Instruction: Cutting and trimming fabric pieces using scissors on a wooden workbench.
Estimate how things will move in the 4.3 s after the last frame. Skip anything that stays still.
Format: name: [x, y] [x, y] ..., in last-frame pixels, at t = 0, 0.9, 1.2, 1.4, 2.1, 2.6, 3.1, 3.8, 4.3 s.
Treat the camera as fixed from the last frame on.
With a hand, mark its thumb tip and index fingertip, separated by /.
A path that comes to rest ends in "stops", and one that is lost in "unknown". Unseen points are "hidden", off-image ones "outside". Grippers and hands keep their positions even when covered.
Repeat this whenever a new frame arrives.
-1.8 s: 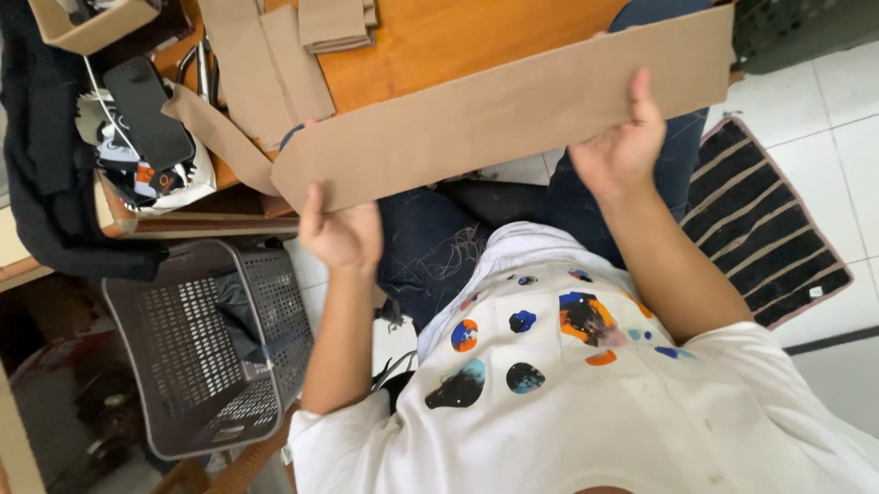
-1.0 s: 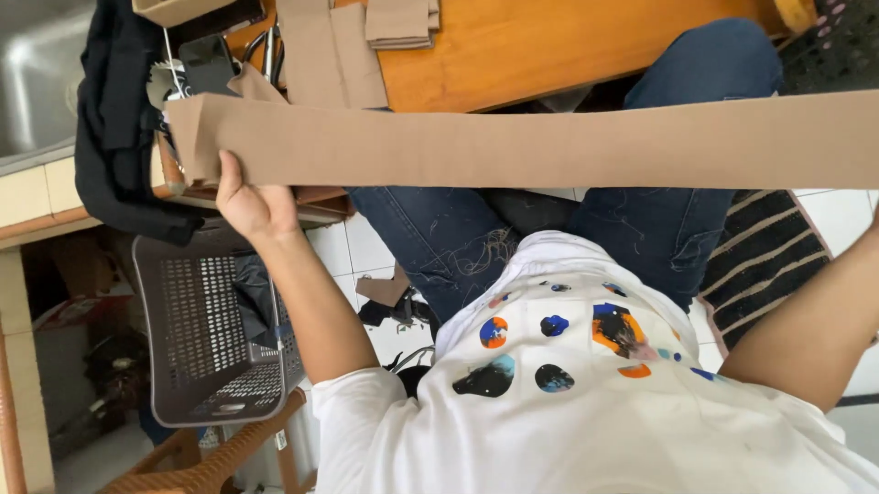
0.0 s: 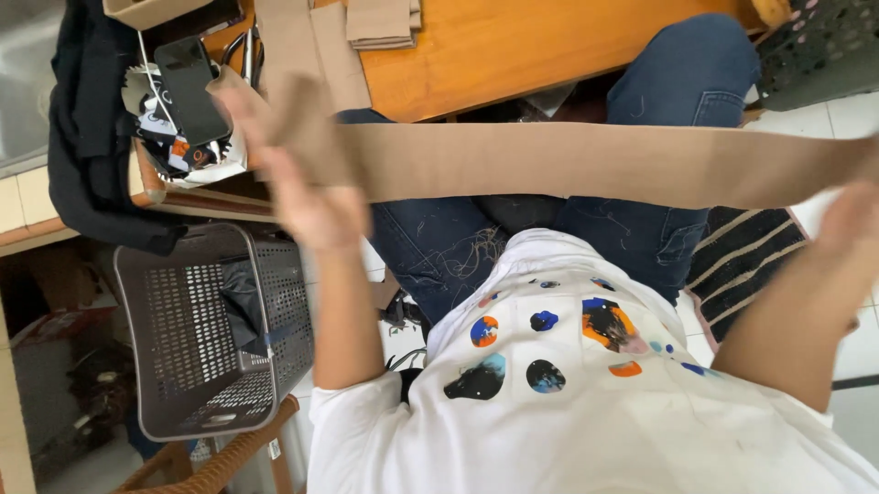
long tan fabric strip: [563, 162] [534, 167] [525, 173] [520, 167] [556, 209] stops
left hand: [277, 154]/[246, 109] [491, 202]/[474, 140] [542, 207]/[501, 135] [523, 190]/[504, 132] [543, 196]/[573, 171] [534, 186]/[577, 183] [536, 202]/[581, 154] [536, 197]/[579, 145] [546, 195]/[586, 151]

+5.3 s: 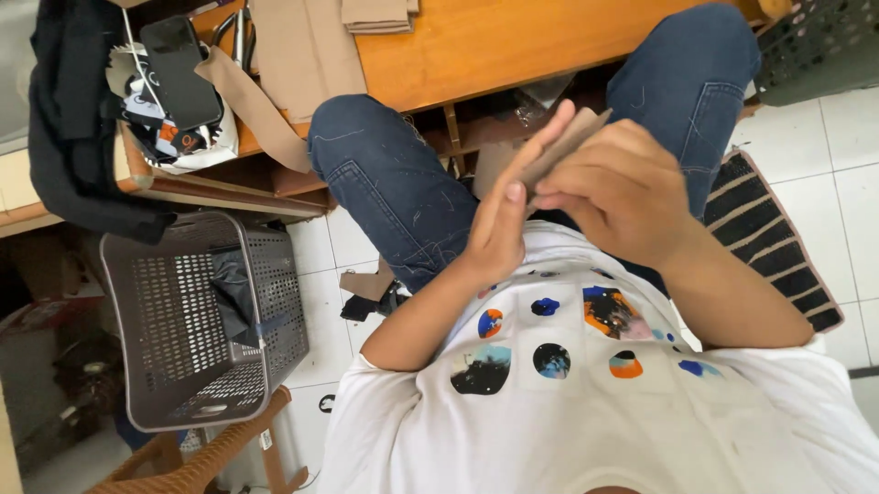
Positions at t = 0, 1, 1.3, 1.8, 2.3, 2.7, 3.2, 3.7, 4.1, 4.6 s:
long tan fabric strip: [556, 158] [542, 186] [539, 200] [547, 200] [575, 176] [579, 176] [538, 154] [548, 160] [549, 170] [551, 148]
left hand: [515, 186]/[564, 110] [520, 197]/[567, 125] [522, 205]/[566, 125] [560, 222]/[565, 134] [554, 209]/[580, 134] [558, 201]/[576, 132] [458, 134]/[498, 97] [504, 171]/[547, 115] [566, 200]/[546, 129] [520, 165]/[529, 99]
right hand: [545, 197]/[545, 192] [556, 197]/[552, 206] [543, 190]/[543, 191] [539, 192]/[541, 179] [591, 174]/[606, 122] [594, 143]/[612, 127] [649, 169]/[656, 177] [560, 127]/[581, 129] [567, 127]/[594, 114] [548, 159]/[541, 122]

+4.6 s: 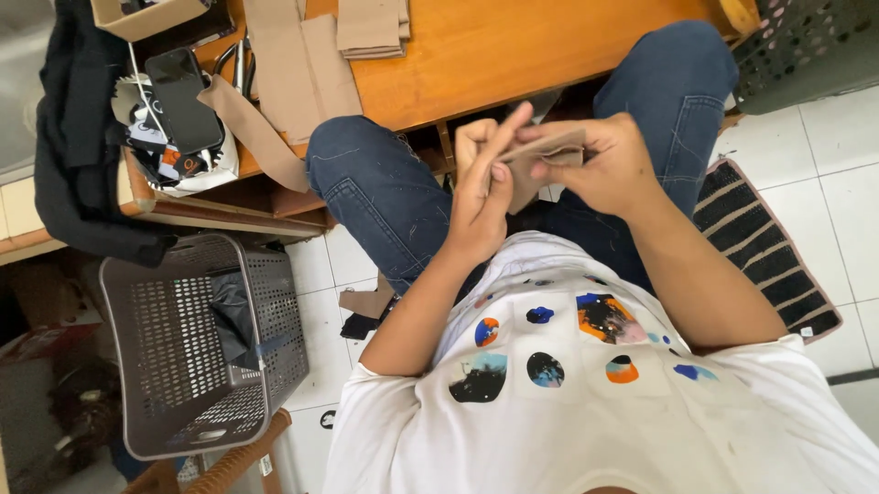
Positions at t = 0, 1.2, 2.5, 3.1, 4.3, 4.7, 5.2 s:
long tan fabric strip: [538, 156] [645, 120] [539, 132] [598, 122] [533, 150] [520, 148] [551, 151]
left hand: [509, 172]/[515, 111] [452, 222]/[463, 183] [510, 252]/[551, 234] [377, 132]/[385, 98] [330, 141]/[343, 80] [327, 147]/[318, 75] [416, 151]/[409, 138]
right hand: [536, 167]/[528, 133] [846, 24]/[857, 17] [567, 225]/[550, 231] [842, 145]/[835, 93] [728, 134]/[729, 112] [715, 131]/[721, 120] [723, 133]/[725, 113]

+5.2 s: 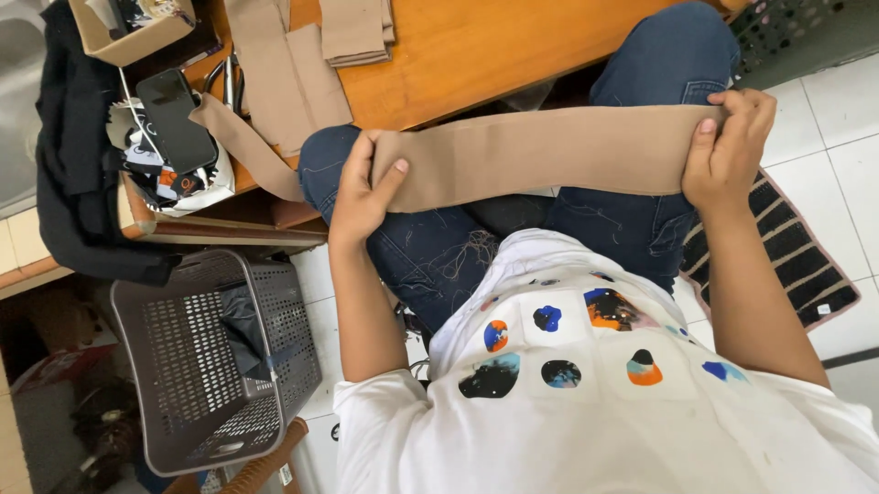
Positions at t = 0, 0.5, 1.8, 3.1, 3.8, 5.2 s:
long tan fabric strip: [538, 151] [553, 159] [550, 155] [530, 175] [578, 178] [695, 164]
left hand: [402, 161]/[394, 148] [401, 218]/[405, 210] [387, 212]/[413, 219] [369, 200]/[337, 167] [343, 202]/[329, 201] [470, 169]/[478, 176]
right hand: [714, 120]/[715, 99] [720, 119]/[716, 97] [716, 121]/[710, 98] [706, 119]/[732, 100] [839, 135]/[824, 109] unknown

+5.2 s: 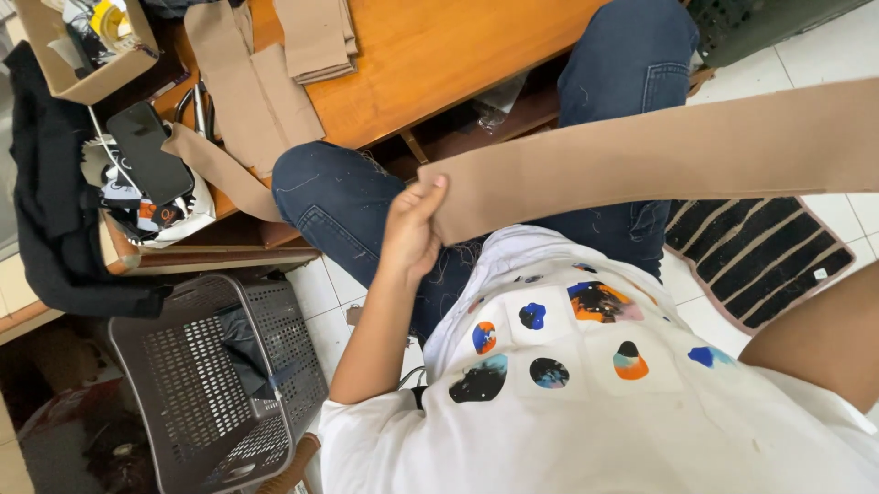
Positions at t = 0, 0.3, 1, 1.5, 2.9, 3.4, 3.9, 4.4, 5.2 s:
long tan fabric strip: [659, 154] [641, 162] [516, 202] [484, 232] [512, 214] [547, 237] [547, 244] [546, 248] [560, 260]
left hand: [440, 178]/[449, 185] [474, 196]/[488, 197] [482, 204]/[480, 196] [446, 214]/[453, 191] [516, 242]/[505, 190] [533, 243]/[537, 230] [530, 251]/[535, 220] [536, 260]/[542, 225] [547, 278]/[557, 241]

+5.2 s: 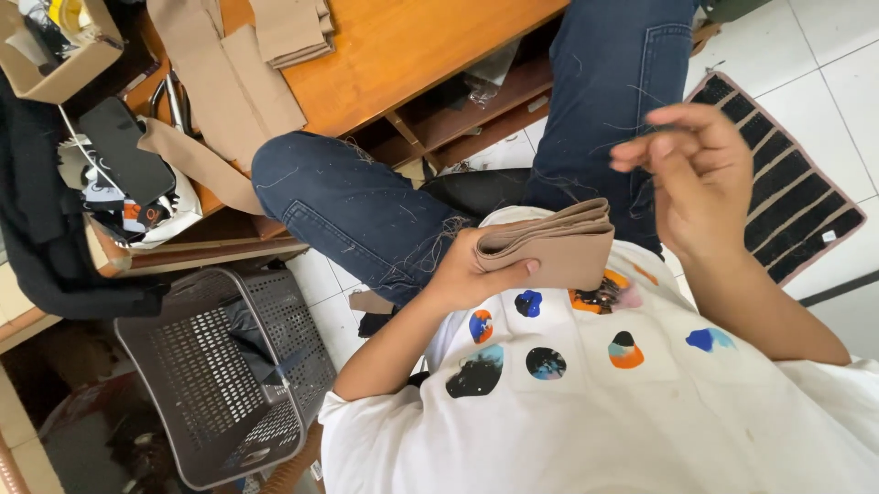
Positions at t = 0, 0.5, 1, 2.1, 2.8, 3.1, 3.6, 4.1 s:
long tan fabric strip: [549, 246] [548, 245] [513, 228] [489, 205] [505, 209] [510, 208] [508, 206] [517, 216]
left hand: [536, 265]/[546, 225] [534, 267]/[543, 241] [507, 248]/[514, 204] [482, 223]/[482, 192] [498, 230]/[503, 196] [497, 229]/[503, 195] [498, 226]/[500, 192] [509, 232]/[515, 198]
right hand: [647, 153]/[636, 133] [662, 131]/[649, 146] [818, 107]/[735, 84] [729, 106]/[807, 35] [561, 183]/[564, 184] [585, 170]/[585, 175] [617, 163]/[614, 122] [554, 184]/[557, 185]

